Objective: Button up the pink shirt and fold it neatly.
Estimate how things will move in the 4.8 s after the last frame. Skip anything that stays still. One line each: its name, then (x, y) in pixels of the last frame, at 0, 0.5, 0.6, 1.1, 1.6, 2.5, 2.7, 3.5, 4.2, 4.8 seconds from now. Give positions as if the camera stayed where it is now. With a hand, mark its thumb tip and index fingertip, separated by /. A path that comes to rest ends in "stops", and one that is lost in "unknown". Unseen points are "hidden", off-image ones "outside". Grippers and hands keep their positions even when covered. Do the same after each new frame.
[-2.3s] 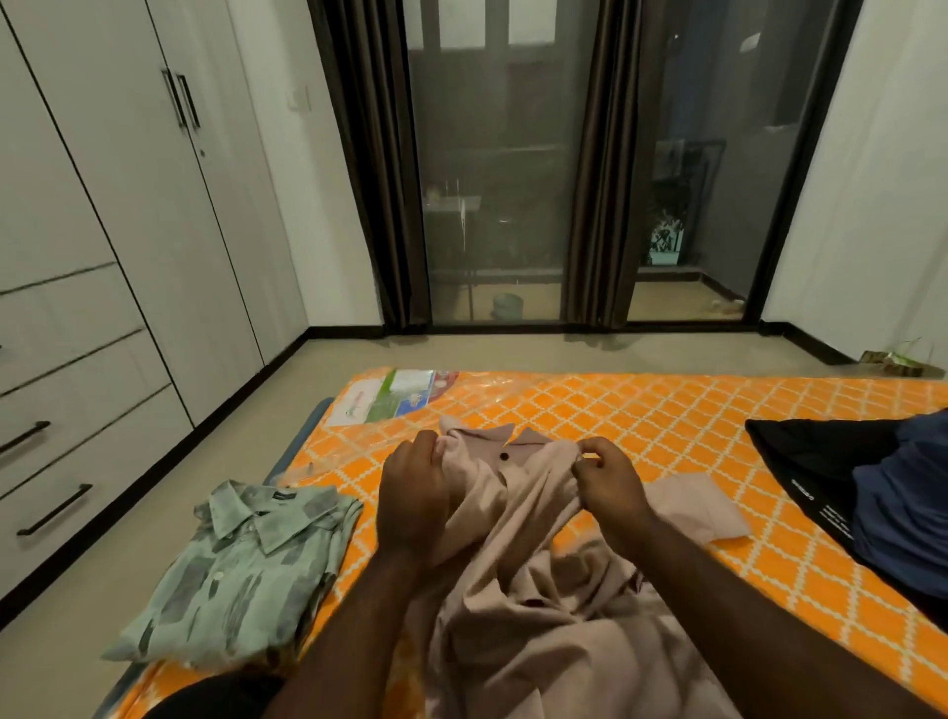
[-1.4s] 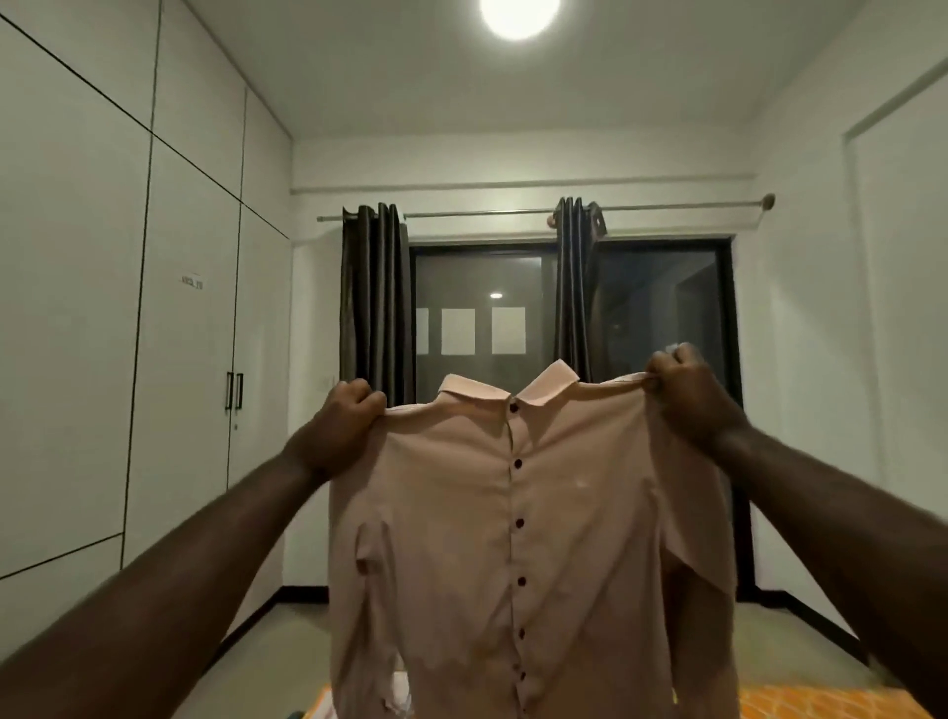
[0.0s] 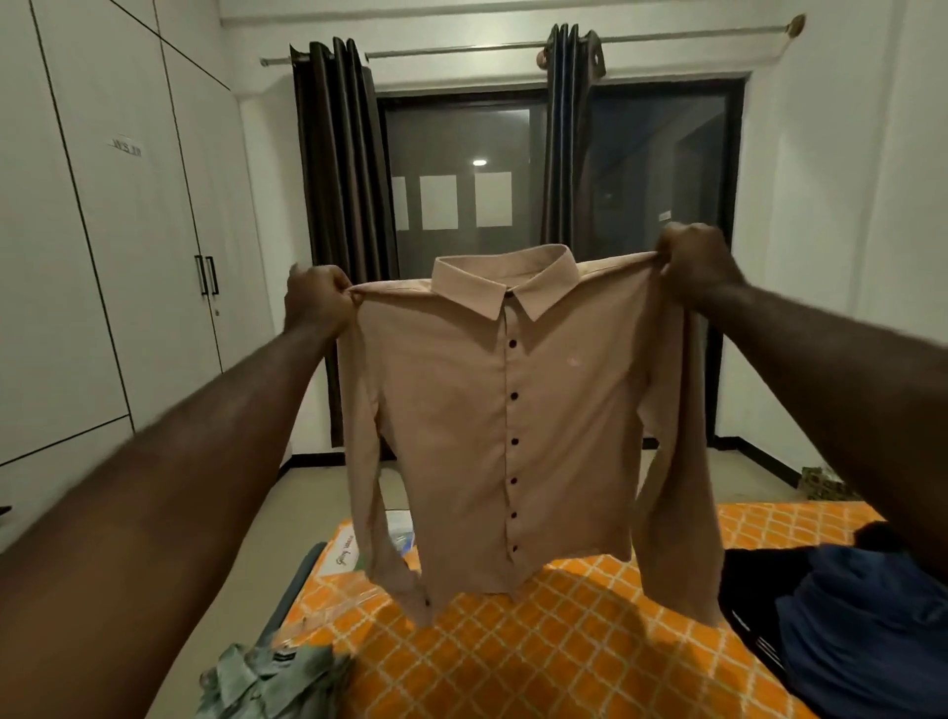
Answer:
pink button-up shirt: (514, 422) (521, 388) (522, 393) (520, 355) (517, 559) (523, 612) (521, 608) (525, 636) (528, 629) (560, 630)
left hand: (355, 285)/(348, 287) (354, 272)/(353, 273) (368, 287)/(371, 284) (402, 271)/(404, 268) (406, 595)/(400, 600) outside outside outside/(441, 700) (422, 700)/(389, 667) outside/(514, 639)
right hand: (676, 259)/(664, 252) (650, 226)/(646, 216) (643, 238)/(639, 226) (657, 247)/(651, 246) (671, 623)/(668, 626) outside/(571, 718) outside/(565, 697) outside (507, 649)/(491, 666) (514, 659)/(489, 666)

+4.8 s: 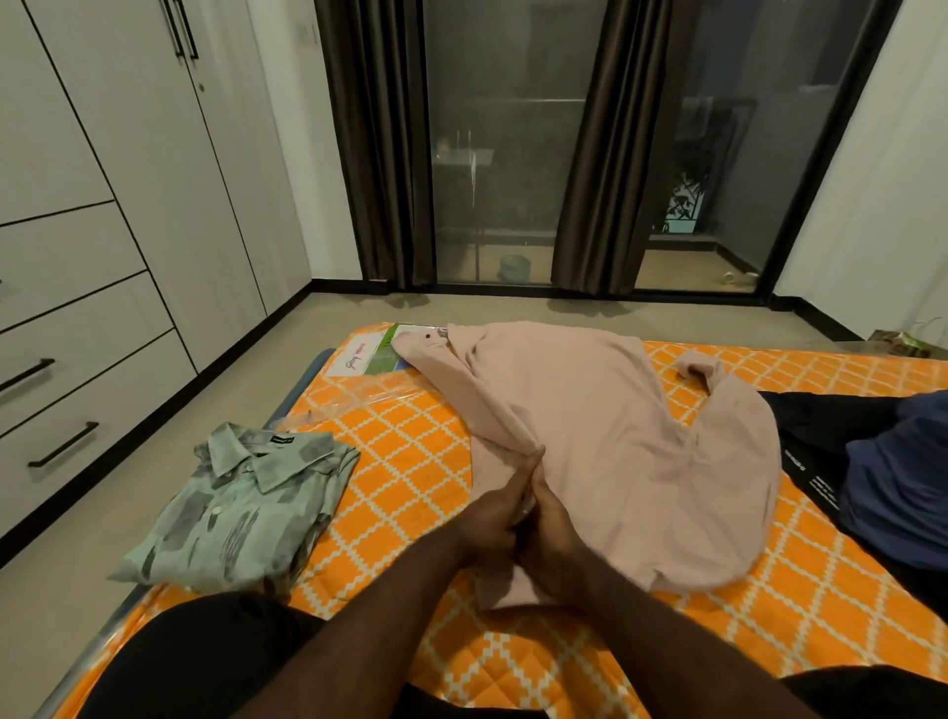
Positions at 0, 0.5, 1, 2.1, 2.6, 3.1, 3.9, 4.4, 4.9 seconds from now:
pink button-up shirt: (592, 445) (579, 442) (579, 444) (572, 433) (562, 435) (562, 452) (590, 437) (599, 435) (610, 437)
left hand: (513, 534)/(537, 448) (486, 543)/(485, 511) (525, 562)/(513, 534) (461, 374)/(450, 375) (561, 323)/(567, 340) (480, 382)/(475, 387) (472, 348)/(462, 344) unknown
right hand: (535, 467)/(505, 472) (545, 499)/(539, 498) (548, 522)/(565, 486) (504, 405)/(495, 406) (577, 347)/(572, 346) (520, 361)/(527, 360) (502, 391)/(504, 386) (501, 392)/(508, 387) (527, 408)/(530, 401)

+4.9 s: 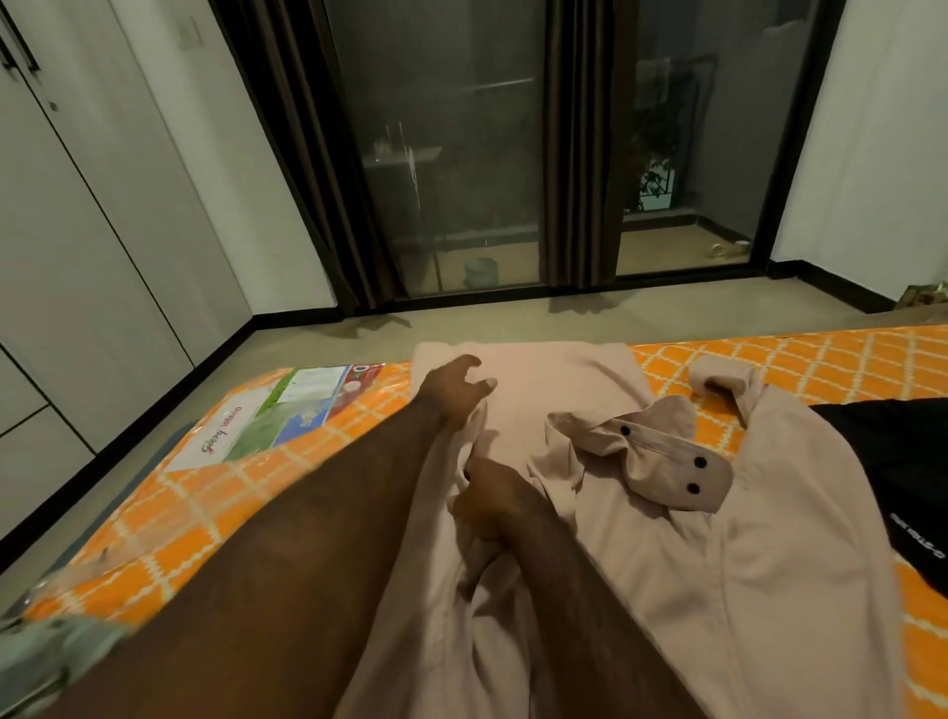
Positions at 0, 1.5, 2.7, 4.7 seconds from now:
pink button-up shirt: (600, 519) (576, 619) (533, 609) (605, 562)
left hand: (493, 382)/(479, 364) outside outside/(486, 681) (597, 386)/(576, 358)
right hand: (460, 493)/(469, 476) (525, 667)/(532, 689) (519, 579)/(517, 579) (644, 482)/(612, 495)

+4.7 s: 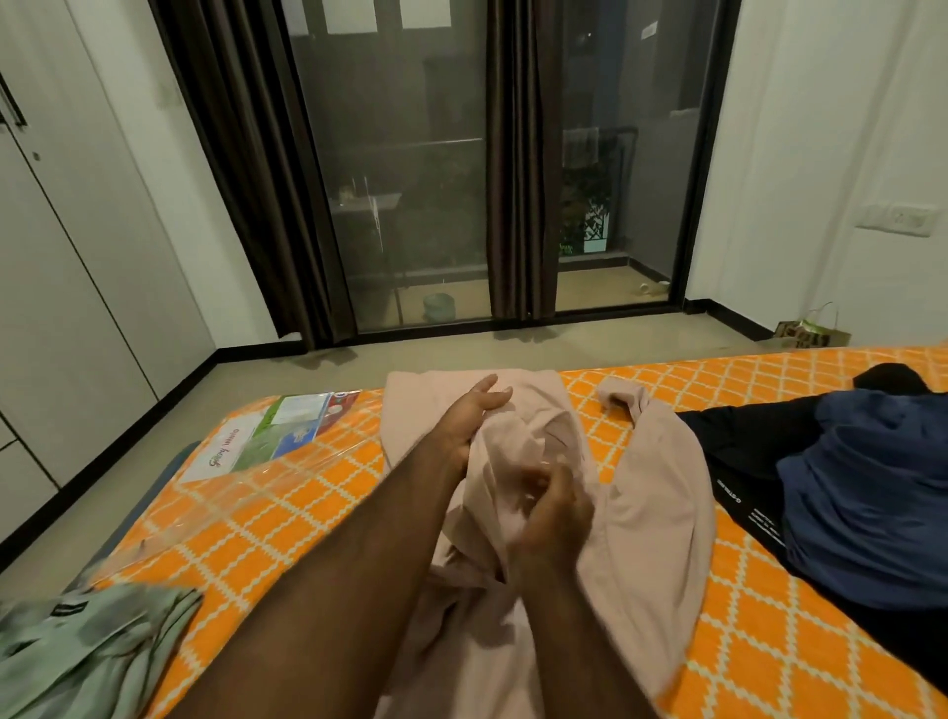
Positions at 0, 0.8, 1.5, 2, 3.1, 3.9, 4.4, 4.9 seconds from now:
pink button-up shirt: (526, 511) (453, 501) (472, 512) (475, 551) (493, 538) (475, 551) (449, 556) (451, 548)
left hand: (517, 397)/(507, 380) (401, 393)/(387, 329) (396, 477)/(368, 462) (406, 590)/(375, 563) (611, 672)/(573, 594) (599, 714)/(587, 667) (477, 648)/(482, 644) (440, 626)/(436, 621)
right hand: (549, 458)/(531, 469) (426, 405)/(424, 342) (445, 498)/(473, 470) (418, 630)/(437, 603) (641, 569)/(655, 566) (552, 509)/(554, 479) (436, 586)/(430, 548) (510, 668)/(512, 677)

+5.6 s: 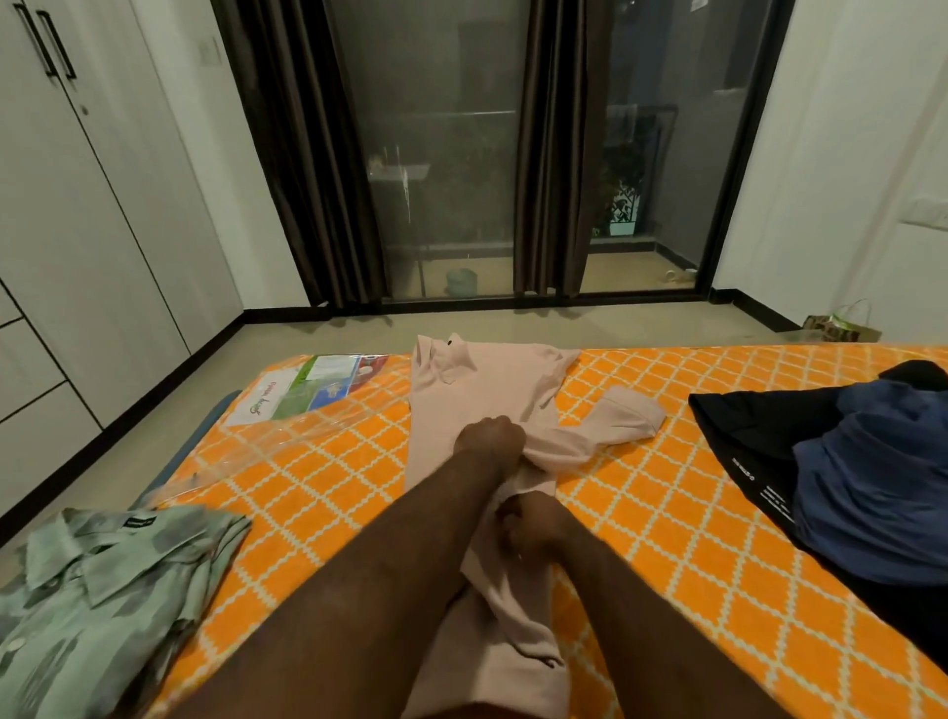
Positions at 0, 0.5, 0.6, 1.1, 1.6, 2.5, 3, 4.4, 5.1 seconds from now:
pink button-up shirt: (489, 482) (470, 496) (469, 497) (478, 495) (475, 487) (495, 472) (482, 481) (486, 463) (456, 503)
left hand: (509, 445)/(506, 436) (355, 475)/(335, 465) (355, 471)/(335, 449) (477, 463)/(465, 454) (394, 412)/(379, 396) (541, 381)/(536, 385) (466, 371)/(463, 371) (485, 383)/(476, 363) (384, 497)/(365, 473)
right hand: (508, 528)/(501, 519) (504, 545)/(510, 515) (501, 544)/(508, 516) (524, 445)/(516, 438) (523, 437)/(515, 433) (545, 362)/(546, 370) (479, 354)/(473, 349) (486, 336)/(475, 326) (413, 520)/(397, 495)

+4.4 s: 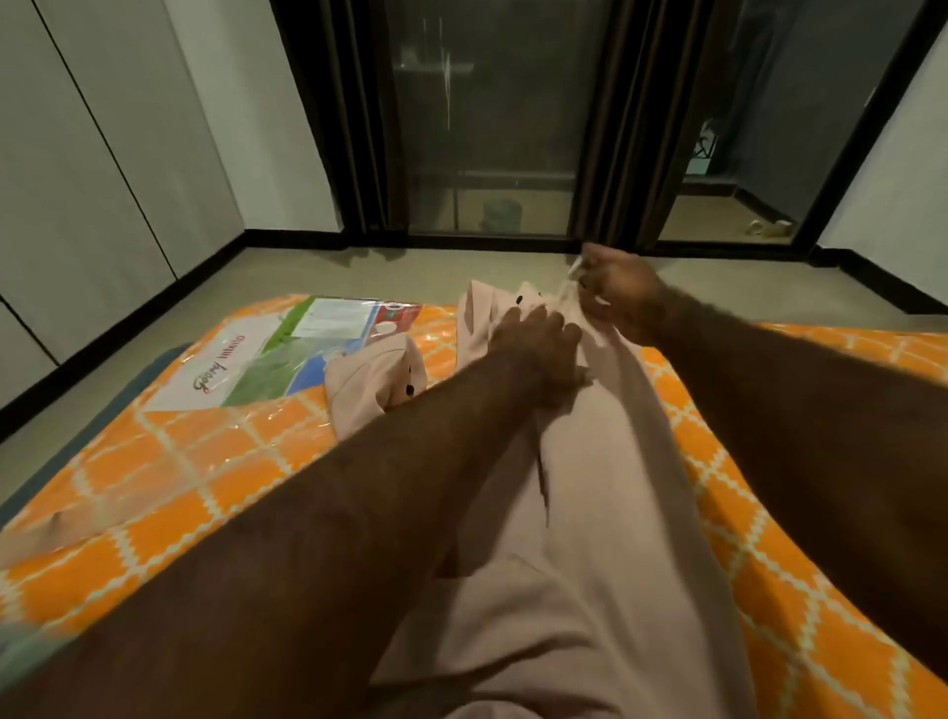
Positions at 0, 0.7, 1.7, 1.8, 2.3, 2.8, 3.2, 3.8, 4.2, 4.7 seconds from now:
pink button-up shirt: (578, 504) outside outside outside outside outside outside outside outside outside
left hand: (590, 372)/(571, 334) (422, 662)/(380, 580) (450, 631)/(425, 701) (517, 706)/outside (469, 606)/(516, 518) (185, 525)/(217, 480) (260, 555)/(440, 456) (632, 647)/(496, 490) (629, 631)/(652, 684) outside
right hand: (591, 290)/(572, 270) outside/(460, 699) outside outside/(620, 693) outside/(583, 633) outside (534, 694)/(495, 650) (778, 581)/(666, 546) outside/(621, 547) (620, 663)/(552, 587)

